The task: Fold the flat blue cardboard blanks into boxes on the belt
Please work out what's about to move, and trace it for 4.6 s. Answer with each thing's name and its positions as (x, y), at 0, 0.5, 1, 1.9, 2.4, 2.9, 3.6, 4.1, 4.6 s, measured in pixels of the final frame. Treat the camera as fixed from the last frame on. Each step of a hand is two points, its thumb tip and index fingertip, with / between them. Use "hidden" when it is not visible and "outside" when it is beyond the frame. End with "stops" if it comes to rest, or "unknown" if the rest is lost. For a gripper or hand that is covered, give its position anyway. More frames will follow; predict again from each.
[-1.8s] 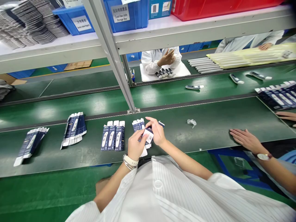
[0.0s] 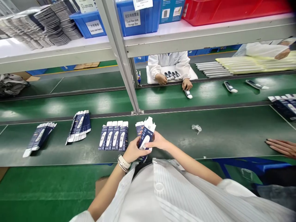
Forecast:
blue cardboard thermometer box: (147, 136) (149, 132) (155, 135) (154, 137) (160, 132) (159, 133) (92, 129) (95, 140) (96, 139)
blue cardboard thermometer box: (140, 128) (140, 128) (140, 128) (140, 128) (140, 128) (140, 128) (143, 137) (143, 137) (138, 129)
left hand: (149, 150)/(146, 138) (148, 141)/(145, 132) (154, 142)/(152, 131) (154, 144)/(155, 136) (153, 141)/(153, 135) (153, 137)/(153, 133) (96, 141)/(88, 142) (109, 141)/(107, 138) (147, 136)/(141, 131)
right hand: (146, 146)/(143, 132) (151, 130)/(150, 123) (155, 132)/(157, 127) (160, 131)/(155, 123) (159, 133)/(151, 123) (160, 128)/(151, 123) (145, 135)/(151, 127) (148, 145)/(152, 135) (145, 143)/(146, 143)

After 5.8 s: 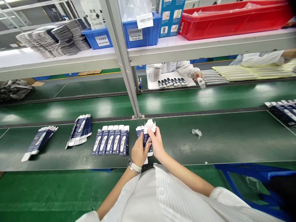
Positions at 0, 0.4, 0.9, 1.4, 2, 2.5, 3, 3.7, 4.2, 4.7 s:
blue cardboard thermometer box: (148, 133) (151, 137) (154, 139) (157, 141) (164, 137) (160, 139) (156, 143) (102, 136) (105, 141) (105, 141)
blue cardboard thermometer box: (140, 132) (140, 132) (140, 132) (140, 132) (140, 132) (140, 132) (140, 132) (144, 143) (144, 140) (145, 134)
left hand: (149, 144)/(143, 133) (146, 142)/(147, 132) (152, 138)/(152, 133) (155, 144)/(157, 140) (157, 145)/(156, 140) (157, 143)/(156, 139) (155, 145)/(155, 143) (105, 144)/(98, 146) (140, 145)/(135, 139) (151, 145)/(145, 135)
right hand: (149, 129)/(150, 126) (151, 137)/(152, 130) (160, 135)/(160, 126) (161, 134)/(162, 123) (162, 136)/(156, 124) (163, 133)/(157, 123) (162, 133)/(156, 124) (147, 137)/(151, 130) (150, 151)/(152, 143) (149, 149)/(147, 142)

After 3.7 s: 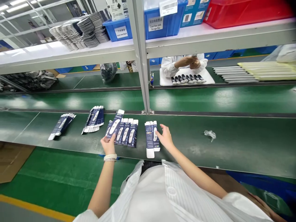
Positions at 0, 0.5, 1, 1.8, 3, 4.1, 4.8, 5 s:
blue cardboard thermometer box: (152, 137) (152, 135) (154, 128) (162, 133) (161, 133) (167, 137) (169, 134) (169, 134)
left hand: (116, 134)/(109, 134) (148, 139)/(143, 133) (160, 140)/(154, 129) (158, 133)/(156, 142) (164, 142)/(160, 130) (163, 141)/(166, 133) (163, 138)/(161, 130) (163, 138)/(161, 131)
right hand: (156, 132)/(160, 125) (157, 146)/(160, 139) (157, 143)/(156, 136) unknown

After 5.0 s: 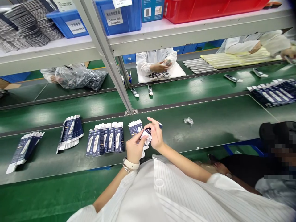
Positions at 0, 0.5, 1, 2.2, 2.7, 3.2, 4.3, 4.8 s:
blue cardboard thermometer box: (149, 133) (149, 134) (141, 136) (102, 143) stops
blue cardboard thermometer box: (136, 128) (136, 128) (136, 128) (132, 134) (128, 132) (138, 133) (145, 131) (146, 135)
left hand: (146, 137)/(144, 130) (146, 136)/(144, 130) (139, 148)/(137, 136) (141, 136)/(128, 136) unknown
right hand: (153, 128)/(148, 118) (153, 128)/(148, 118) (131, 134)/(127, 127) (147, 144)/(147, 143) (142, 146)/(144, 145) (140, 145)/(137, 132) (144, 128)/(146, 123) (147, 131)/(148, 124)

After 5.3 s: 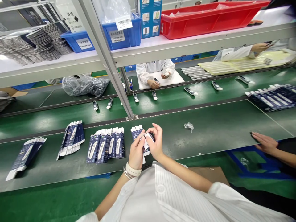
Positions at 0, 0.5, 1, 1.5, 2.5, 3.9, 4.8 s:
blue cardboard thermometer box: (148, 139) (150, 139) (152, 137) (151, 137) (112, 145) (109, 147) (109, 147)
blue cardboard thermometer box: (136, 132) (136, 132) (136, 132) (136, 132) (136, 142) (136, 138) (139, 142)
left hand: (144, 138)/(144, 131) (147, 142)/(147, 136) (148, 141)/(147, 138) (148, 139)/(147, 138) (110, 157)/(105, 160) (142, 146)/(131, 140) (136, 142)/(139, 149)
right hand: (148, 135)/(153, 125) (156, 132)/(151, 124) (154, 133)/(149, 124) (155, 130)/(149, 123) (138, 132)/(138, 125) (141, 141)/(138, 140) (142, 133)/(140, 132)

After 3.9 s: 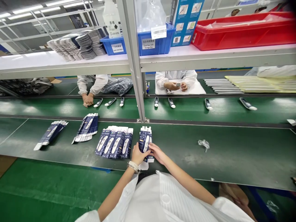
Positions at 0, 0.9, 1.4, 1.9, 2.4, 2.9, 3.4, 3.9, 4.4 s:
blue cardboard thermometer box: (146, 142) (149, 147) (146, 144) (148, 143) (151, 146) (153, 146) (154, 144) stops
left hand: (149, 151)/(139, 143) (146, 147)/(146, 154) (145, 141)/(146, 146) (151, 152)/(149, 143) (153, 153)/(152, 144) (151, 143)/(153, 140) (152, 147)/(155, 141) (153, 149)/(152, 142) (153, 146)/(152, 144)
right hand: (149, 146)/(147, 144) (153, 139)/(150, 137) (148, 142)/(150, 133) (149, 142)/(151, 135) (155, 147)/(153, 138) (158, 141)/(158, 135) (157, 139)/(155, 135) (157, 140)/(150, 139) (159, 137)/(150, 139)

